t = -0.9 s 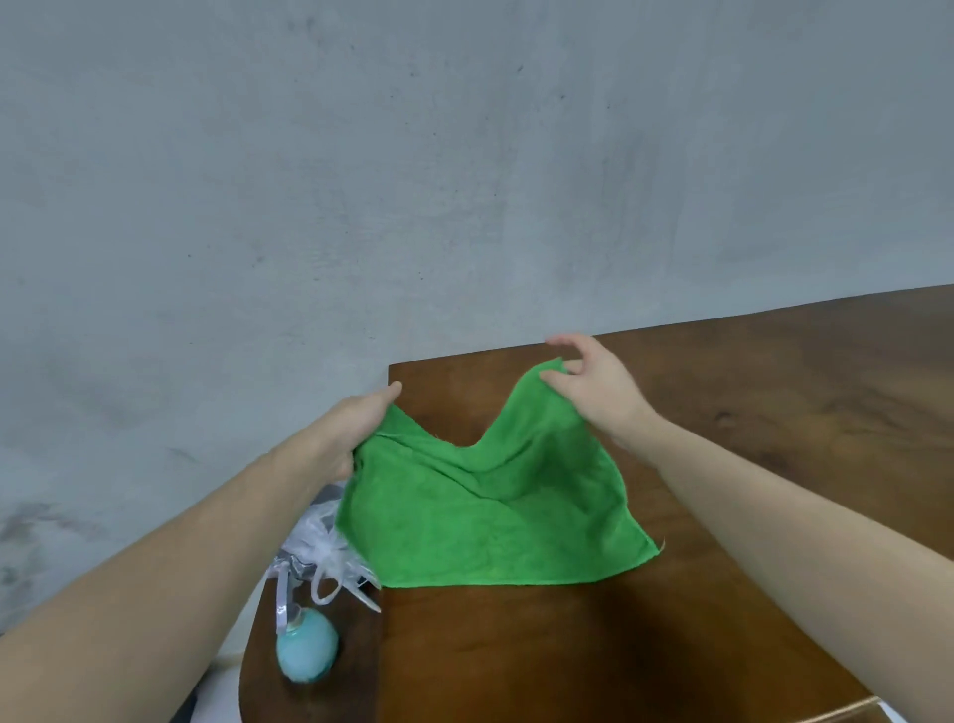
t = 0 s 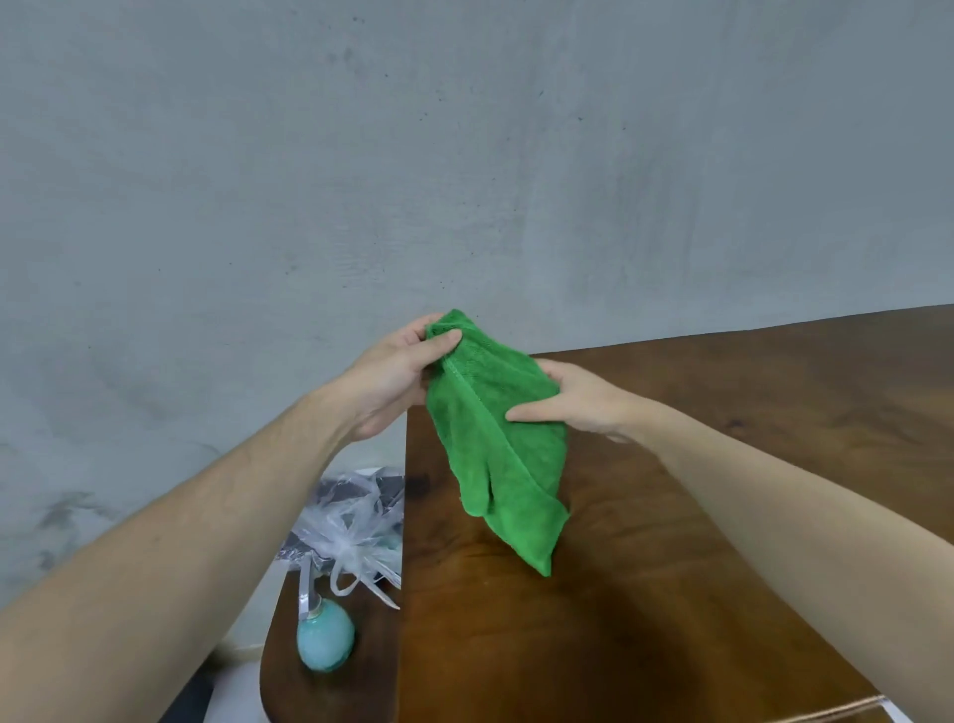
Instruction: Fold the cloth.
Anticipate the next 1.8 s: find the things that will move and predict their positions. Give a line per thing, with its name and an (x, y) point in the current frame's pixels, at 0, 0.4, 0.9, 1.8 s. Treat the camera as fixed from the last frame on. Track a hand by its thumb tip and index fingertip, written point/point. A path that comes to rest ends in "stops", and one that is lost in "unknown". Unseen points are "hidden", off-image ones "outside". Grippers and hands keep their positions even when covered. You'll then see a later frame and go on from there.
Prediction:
green cloth: (496, 435) (498, 425) (486, 421) (467, 381)
left hand: (462, 337)/(475, 333) (429, 346)/(446, 345) (418, 358)/(426, 356) (449, 373)/(441, 391)
right hand: (509, 420)/(497, 381) (538, 389)/(541, 375) (494, 361)/(494, 350) (470, 389)/(472, 388)

